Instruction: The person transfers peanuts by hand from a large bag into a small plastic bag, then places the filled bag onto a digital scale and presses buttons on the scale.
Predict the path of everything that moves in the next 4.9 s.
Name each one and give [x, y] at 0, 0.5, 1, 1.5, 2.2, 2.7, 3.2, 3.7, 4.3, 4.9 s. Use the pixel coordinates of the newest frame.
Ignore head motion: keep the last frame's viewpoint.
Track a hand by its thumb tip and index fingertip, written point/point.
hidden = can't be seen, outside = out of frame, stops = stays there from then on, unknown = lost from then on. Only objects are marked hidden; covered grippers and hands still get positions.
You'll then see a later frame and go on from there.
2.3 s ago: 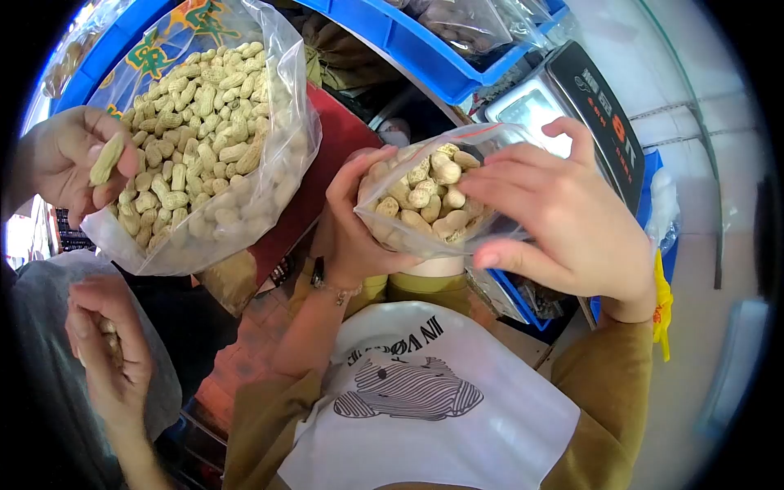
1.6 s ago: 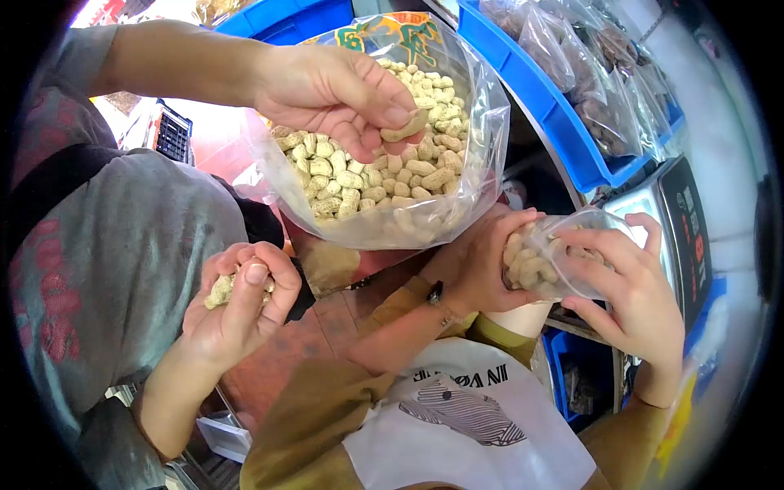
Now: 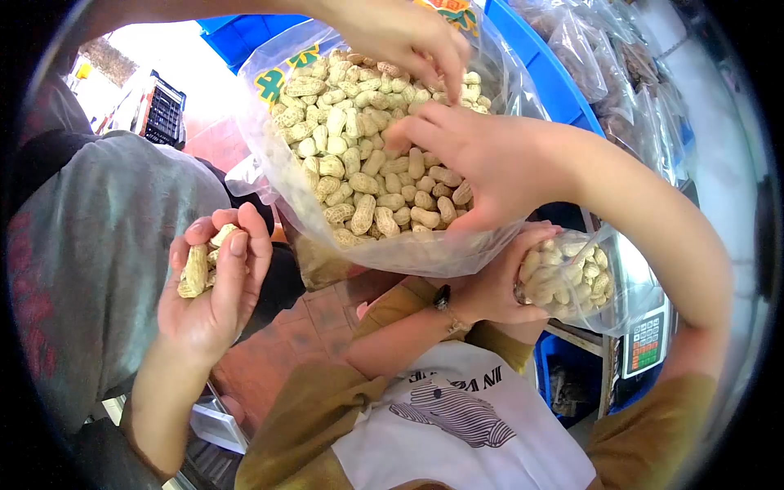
handful of peanuts: hidden hidden [415, 161] [429, 80] [468, 134] [631, 290] [607, 305] [636, 292] hidden hidden
left hand: [282, 242]/[290, 216] [203, 260]/[193, 254] [532, 301]/[539, 246] [546, 307]/[554, 235] [545, 308]/[551, 236] [552, 307]/[557, 234] [553, 304]/[557, 233] [548, 306]/[557, 232] [552, 306]/[549, 228] [546, 305]/[541, 226]
right hand: [463, 222]/[398, 142] [434, 204]/[386, 139] [417, 176]/[406, 141] [404, 94]/[410, 86] [454, 175]/[457, 138] [628, 297]/[634, 264] [603, 321]/[607, 283] [598, 296]/[604, 276] [602, 289]/[605, 271] [431, 200]/[432, 167]

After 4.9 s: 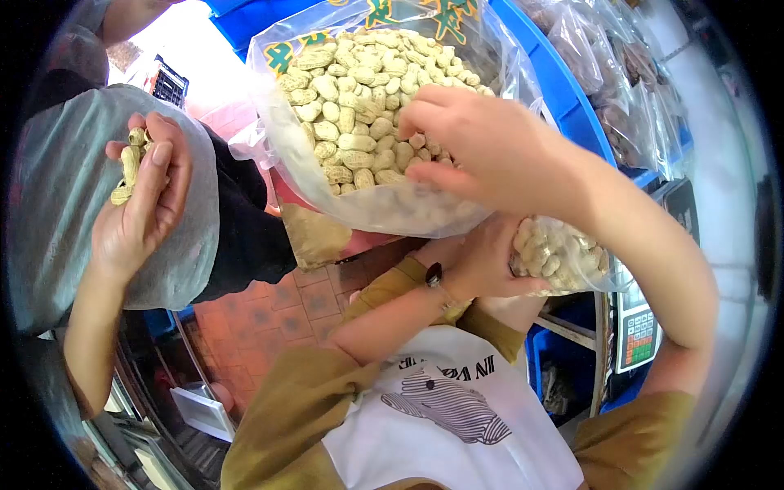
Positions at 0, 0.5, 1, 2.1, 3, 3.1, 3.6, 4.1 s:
right hand: [426, 164]/[428, 133] [389, 165]/[364, 117] [367, 123]/[365, 110] [370, 75]/[364, 72] [323, 51]/[329, 36] [324, 57]/[328, 40] [340, 78]/[348, 71] [360, 206]/[331, 100]

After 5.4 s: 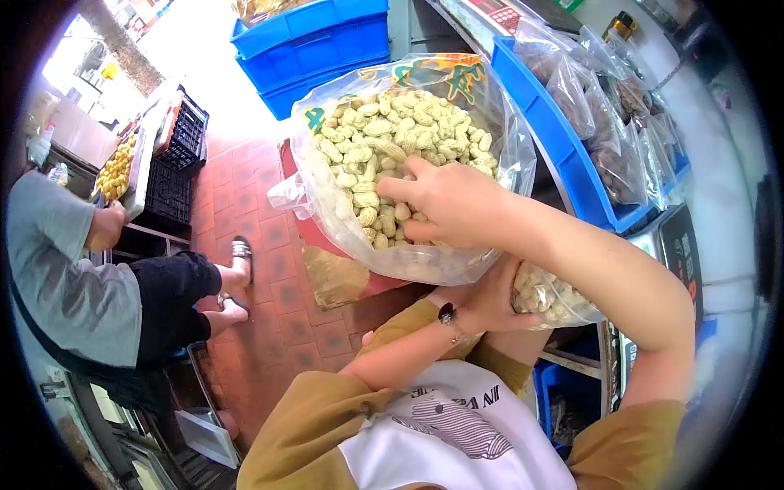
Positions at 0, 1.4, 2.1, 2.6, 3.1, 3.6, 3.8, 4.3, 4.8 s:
small clear zip bag of peanuts: [554, 298] [543, 271] [563, 289] [578, 280] [591, 302] [694, 349] [706, 321] [696, 292] [694, 292]
handful of peanuts: [407, 208] [600, 275] [597, 311] hidden hidden hidden hidden hidden hidden
left hand: [540, 317]/[532, 243] [542, 314]/[529, 240] [552, 330]/[552, 248] [566, 322]/[562, 246] [616, 276]/[618, 267] [748, 313]/[750, 301] unknown
right hand: [410, 226]/[388, 195] [592, 284]/[598, 262] [599, 340]/[606, 319] [618, 316]/[636, 304] [641, 306]/[641, 302] unknown

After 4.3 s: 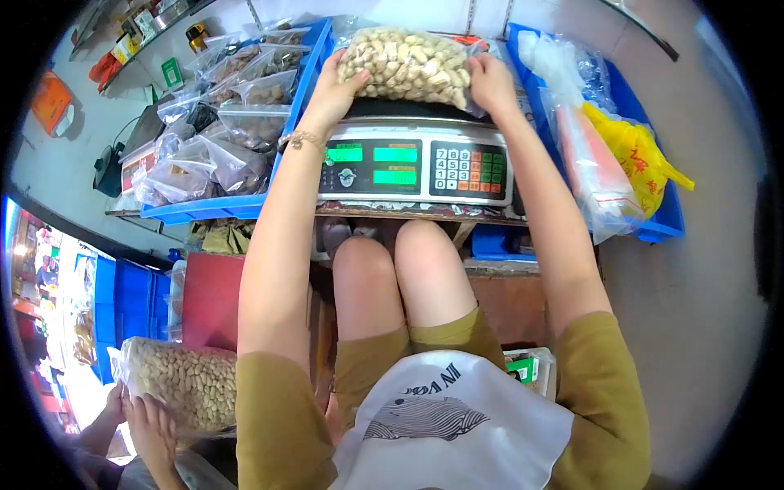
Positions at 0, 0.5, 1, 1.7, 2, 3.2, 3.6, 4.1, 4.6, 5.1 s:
left hand: [369, 72]/[344, 53] [309, 138]/[288, 118] [296, 217]/[278, 200] [287, 263]/[274, 248] [320, 328]/[316, 313] [339, 377]/[336, 361] [329, 364]/[328, 344] [346, 352]/[340, 331] [341, 328]/[335, 304] [358, 234]/[362, 225]
right hand: [468, 58]/[470, 65] [476, 60]/[494, 57] [492, 54]/[499, 67] [537, 68]/[529, 59] [495, 203]/[512, 183] [415, 265]/[420, 256] [429, 273]/[434, 268] [429, 274]/[433, 268] [412, 274]/[419, 260] [424, 254]/[429, 245]

